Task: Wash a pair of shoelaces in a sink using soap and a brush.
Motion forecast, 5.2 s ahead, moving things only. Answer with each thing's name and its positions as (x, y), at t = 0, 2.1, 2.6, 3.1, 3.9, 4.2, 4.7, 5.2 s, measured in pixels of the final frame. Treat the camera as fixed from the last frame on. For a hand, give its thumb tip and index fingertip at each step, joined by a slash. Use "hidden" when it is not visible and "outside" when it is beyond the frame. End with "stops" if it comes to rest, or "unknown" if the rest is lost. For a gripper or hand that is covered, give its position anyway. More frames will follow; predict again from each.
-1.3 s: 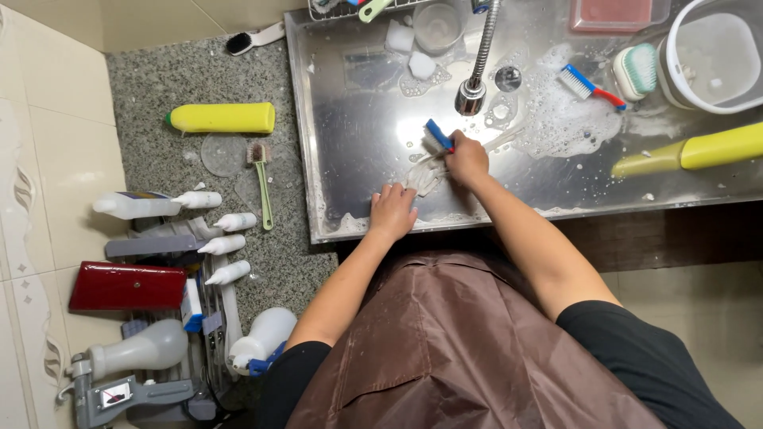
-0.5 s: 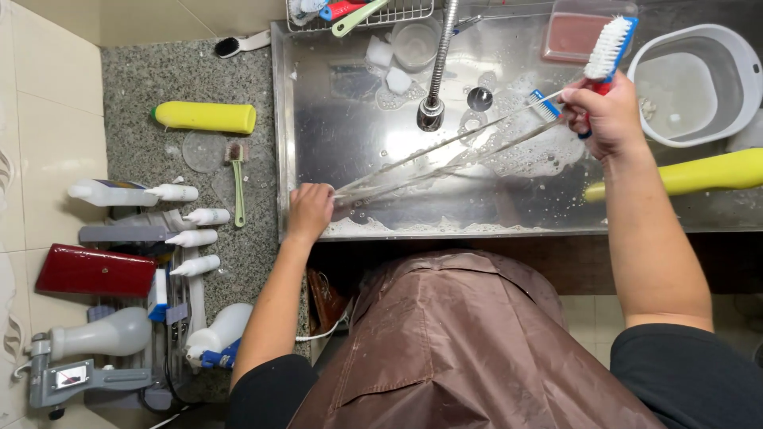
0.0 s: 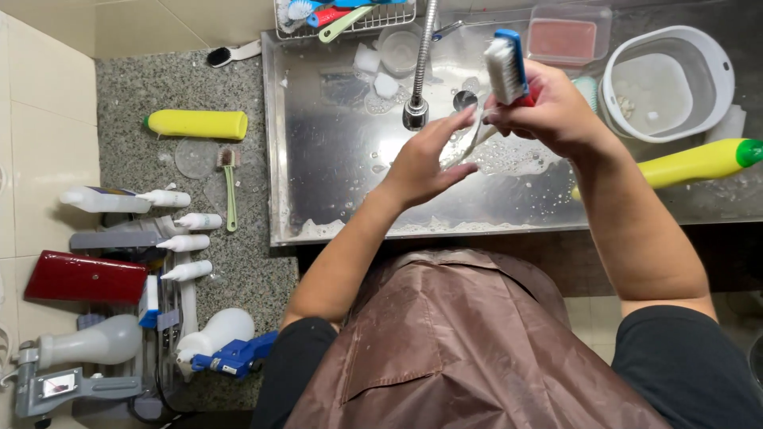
white shoelaces: (472, 137) (387, 58) (325, 74) (338, 75) (459, 154) (482, 113) (508, 104) (535, 98)
blue and red scrub brush: (513, 74) (503, 93) (510, 97) (505, 106) (468, 64) (550, 25) (600, 37) (558, 71)
right hand: (497, 114)/(497, 93) (485, 115)/(485, 127) (492, 114)/(490, 123) (490, 122)/(490, 129) (466, 92)/(463, 102) (524, 60)/(516, 74) (571, 64)/(568, 77) (543, 108)/(534, 82)

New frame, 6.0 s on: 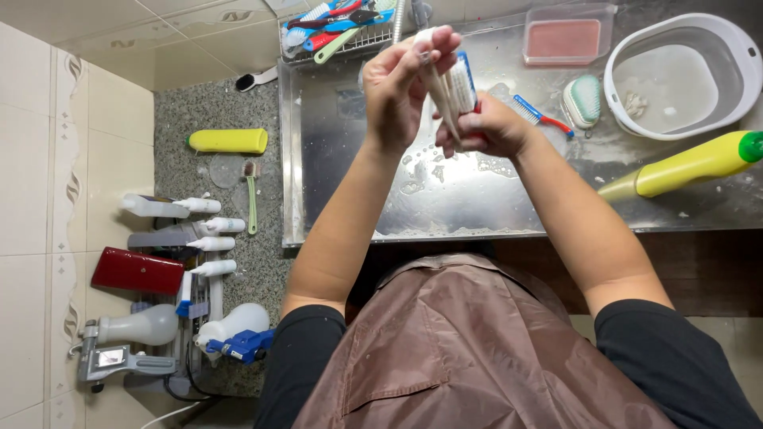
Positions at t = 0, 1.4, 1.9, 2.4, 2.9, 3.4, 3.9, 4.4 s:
white shoelaces: (438, 93) (440, 161) (437, 163) (440, 163) (435, 158) (432, 169) stops
blue and red scrub brush: (465, 91) (391, 190) (412, 175) (411, 178) (416, 176) (481, 144) (469, 157) (485, 142)
left hand: (420, 52)/(435, 51) (379, 202)/(382, 195) (381, 198)/(383, 197) (382, 196)/(382, 195) (382, 198)/(381, 198) stops
right hand: (463, 123)/(440, 111) (399, 196)/(396, 179) (421, 178)/(423, 166) (416, 186)/(413, 175) (428, 180)/(428, 167) (477, 158)/(480, 144) (482, 157)/(484, 143) (490, 149)/(482, 138)

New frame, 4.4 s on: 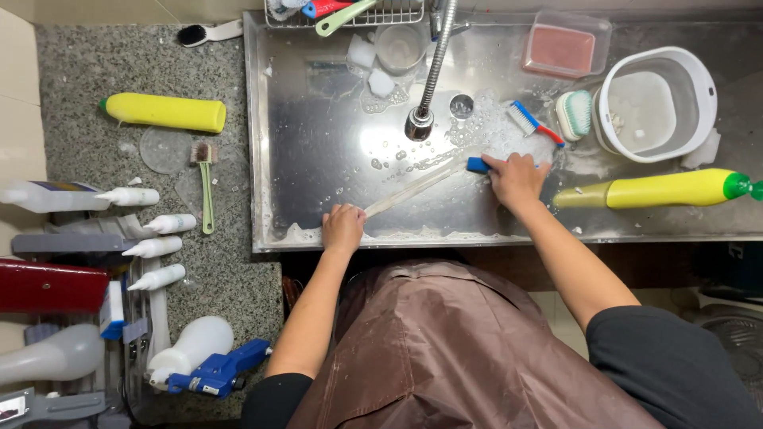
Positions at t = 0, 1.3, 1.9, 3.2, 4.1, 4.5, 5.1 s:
white shoelaces: (417, 185) (424, 181) (418, 177) (401, 183) (417, 178) stops
blue and red scrub brush: (480, 166) (382, 201) (370, 208) (424, 166) (470, 146) (488, 136) (493, 140)
right hand: (486, 174)/(477, 161) (391, 203)/(390, 190) (387, 212)/(386, 198) (421, 184)/(423, 169) (465, 159)/(470, 147) (481, 145)/(487, 132) (493, 153)/(494, 141)

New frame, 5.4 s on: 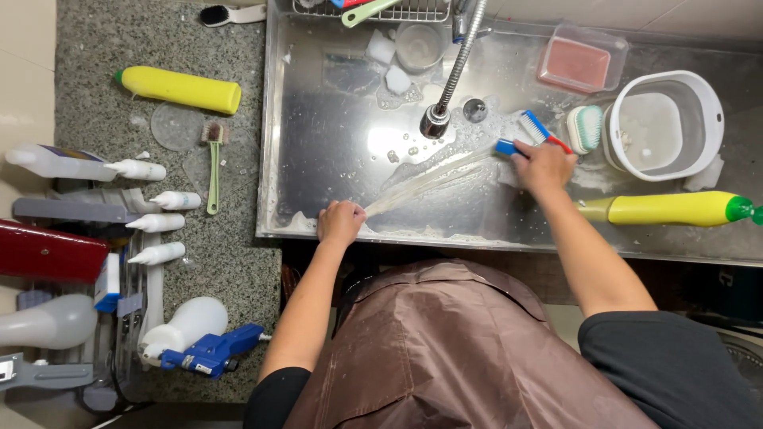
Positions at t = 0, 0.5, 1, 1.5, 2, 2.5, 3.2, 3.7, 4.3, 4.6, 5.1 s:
white shoelaces: (434, 176) (406, 192) (431, 176) (432, 177) (437, 176) (419, 185) (424, 183) (437, 184) (406, 193) (423, 193) (435, 172)
blue and red scrub brush: (509, 148) (432, 170) (376, 205) (404, 193) (396, 196) (469, 163) (441, 186) (399, 187) (447, 181) (490, 158) (370, 201)
left hand: (363, 217)/(362, 218) (363, 214)/(362, 217) (361, 214)/(362, 216) (364, 216)/(362, 217) (363, 217)/(361, 215) (361, 218)/(359, 216) (358, 217)/(360, 212) (380, 201)/(377, 202) (354, 181)/(353, 189) (357, 196)/(357, 204) (358, 205)/(356, 209)
right hand: (506, 160)/(509, 148) (437, 180)/(434, 168) (392, 211)/(388, 197) (416, 202)/(415, 187) (410, 200)/(411, 185) (465, 177)/(469, 164) (441, 199)/(456, 194) (397, 213)/(383, 197) (448, 201)/(440, 202) (487, 179)/(487, 177) (383, 208)/(379, 192)

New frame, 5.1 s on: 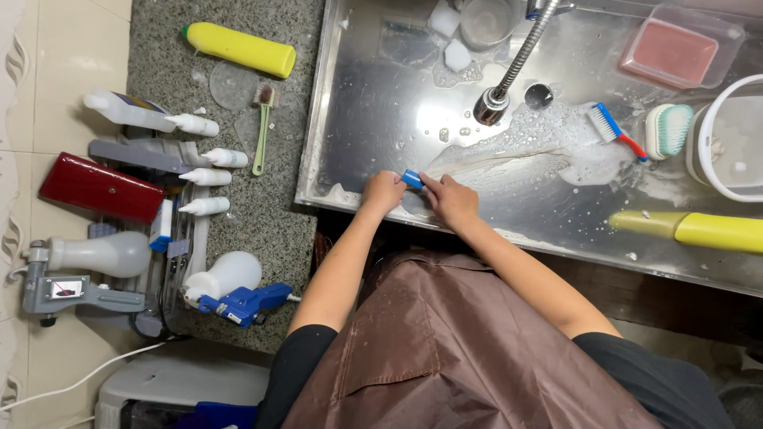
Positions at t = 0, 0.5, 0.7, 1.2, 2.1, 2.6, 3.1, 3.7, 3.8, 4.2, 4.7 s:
white shoelaces: (489, 158) (464, 170) (468, 168) (471, 167) (481, 159) (476, 161) (477, 164) (485, 161) (485, 160) (476, 163) (467, 167)
blue and red scrub brush: (416, 181) (479, 166) (484, 164) (491, 167) (566, 142) (565, 139) (530, 152) (585, 131) (577, 124) (587, 101) (519, 140)
right hand: (428, 190)/(427, 172) (482, 177)/(485, 165) (486, 177)/(490, 166) (513, 167)/(518, 155) (556, 155)/(566, 147) (553, 152)/(561, 141) (552, 159)/(557, 147) (567, 141)/(577, 153) (557, 134)/(570, 149) (556, 125)/(566, 125) (522, 147)/(538, 136)

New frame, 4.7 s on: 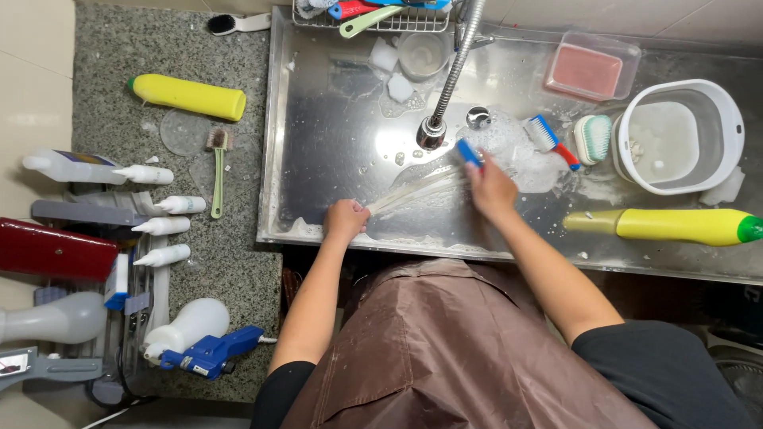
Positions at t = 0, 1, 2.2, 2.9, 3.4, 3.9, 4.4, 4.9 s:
white shoelaces: (427, 186) (433, 182) (371, 176) (363, 175) (396, 194) (408, 187) stops
blue and red scrub brush: (471, 156) (513, 159) (412, 208) (450, 190) (436, 152) (390, 210) (388, 198) (446, 180)
left hand: (368, 210)/(364, 219) (366, 209)/(365, 216) (339, 143)/(333, 146) (398, 201)/(390, 195) (384, 217)/(378, 213) (360, 213)/(368, 202) (357, 213)/(363, 208) (356, 214)/(362, 209)
right hand: (474, 162)/(488, 151) (505, 171)/(509, 156) (414, 223)/(429, 220) (435, 205)/(436, 212) (409, 169)/(408, 169) (397, 215)/(413, 187) (404, 206)/(405, 194) (440, 195)/(444, 185)

